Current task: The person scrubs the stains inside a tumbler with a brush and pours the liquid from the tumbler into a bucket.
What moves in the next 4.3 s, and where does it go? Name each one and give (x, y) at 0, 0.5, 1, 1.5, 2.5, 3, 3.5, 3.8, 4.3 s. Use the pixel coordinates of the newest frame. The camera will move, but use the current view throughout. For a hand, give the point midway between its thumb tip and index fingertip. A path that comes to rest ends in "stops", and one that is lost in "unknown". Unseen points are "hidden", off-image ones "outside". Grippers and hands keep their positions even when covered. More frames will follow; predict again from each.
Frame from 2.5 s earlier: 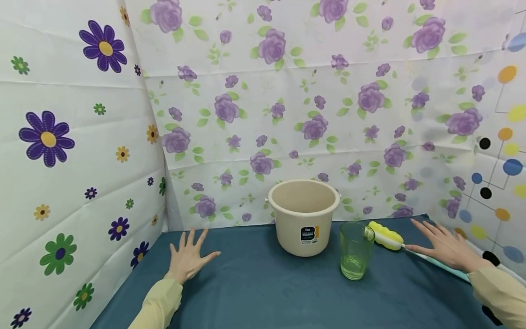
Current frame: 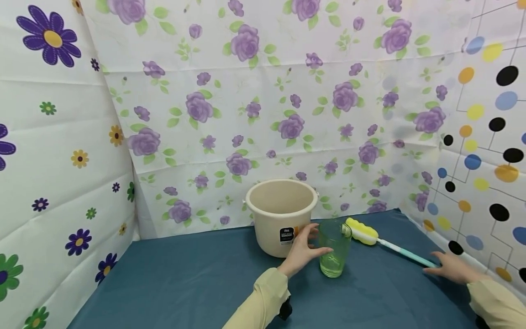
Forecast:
green transparent tumbler: (334, 249) (334, 249) (334, 249) (334, 249) (329, 255) (321, 262) (299, 269) (288, 268) (284, 268)
yellow sponge brush with teal handle: (390, 246) (390, 246) (389, 245) (389, 245) (388, 236) (387, 236) (386, 236) (384, 234) (383, 224)
left hand: (320, 234) (323, 232) (324, 233) (325, 233) (321, 238) (310, 245) (289, 250) (279, 249) (275, 249)

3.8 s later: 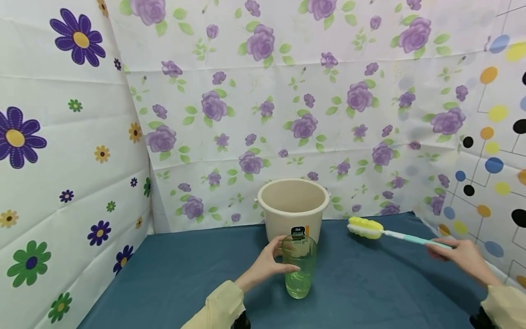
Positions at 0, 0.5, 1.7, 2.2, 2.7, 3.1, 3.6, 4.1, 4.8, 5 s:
green transparent tumbler: (299, 267) (295, 267) (254, 264) (241, 265) (237, 265) (238, 263) (241, 262) (246, 262) (250, 264) (251, 264)
yellow sponge brush with teal handle: (398, 236) (397, 227) (391, 199) (377, 198) (361, 202) (348, 208) (334, 218) (324, 228) (312, 242) (307, 245)
left hand: (291, 248) (286, 247) (247, 248) (235, 247) (231, 247) (236, 245) (242, 244) (249, 246) (256, 250) (258, 252)
right hand: (420, 241) (422, 232) (424, 208) (406, 206) (393, 207) (381, 210) (367, 216) (357, 223) (343, 234) (337, 236)

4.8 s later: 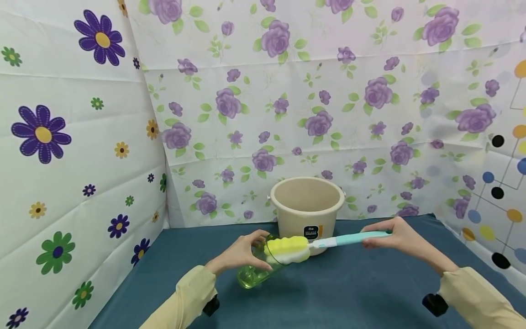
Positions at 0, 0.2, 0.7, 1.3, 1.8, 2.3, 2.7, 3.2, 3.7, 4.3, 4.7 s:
yellow sponge brush with teal handle: (327, 243) (321, 245) (314, 249) (306, 253) stops
left hand: (268, 248) (271, 250) (274, 252) stops
right hand: (359, 235) (352, 237) (342, 239) (332, 243) (331, 245) (332, 247) (331, 245) (330, 248) (328, 246) (332, 244) (333, 246)

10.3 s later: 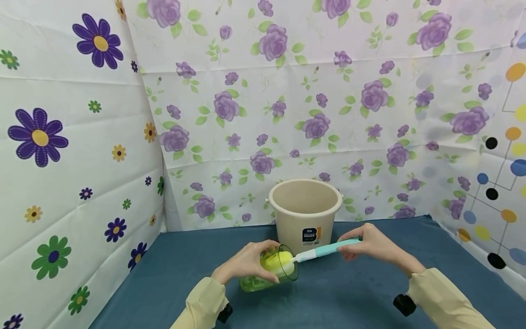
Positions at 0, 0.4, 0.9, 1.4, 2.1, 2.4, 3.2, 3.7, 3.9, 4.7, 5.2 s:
right hand: (333, 245) (333, 249) (338, 244) (337, 248) (333, 245) (334, 246) (335, 242) (336, 243) (333, 246) (323, 247) (325, 248)

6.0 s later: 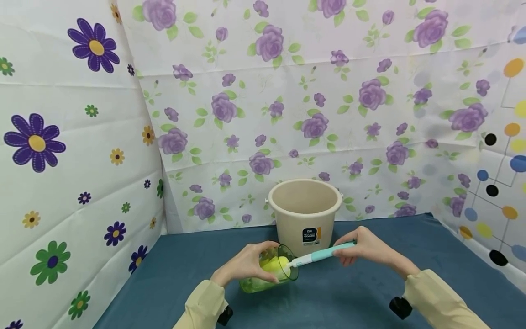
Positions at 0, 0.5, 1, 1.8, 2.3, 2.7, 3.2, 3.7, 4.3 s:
yellow sponge brush with teal handle: (302, 260) (304, 259) (306, 256) (309, 254) (311, 257) (308, 259) (312, 253) (314, 257) (313, 252)
right hand: (328, 248) (331, 248) (333, 245) (336, 243) (338, 247) (337, 247) (338, 242) (340, 247) (340, 241)

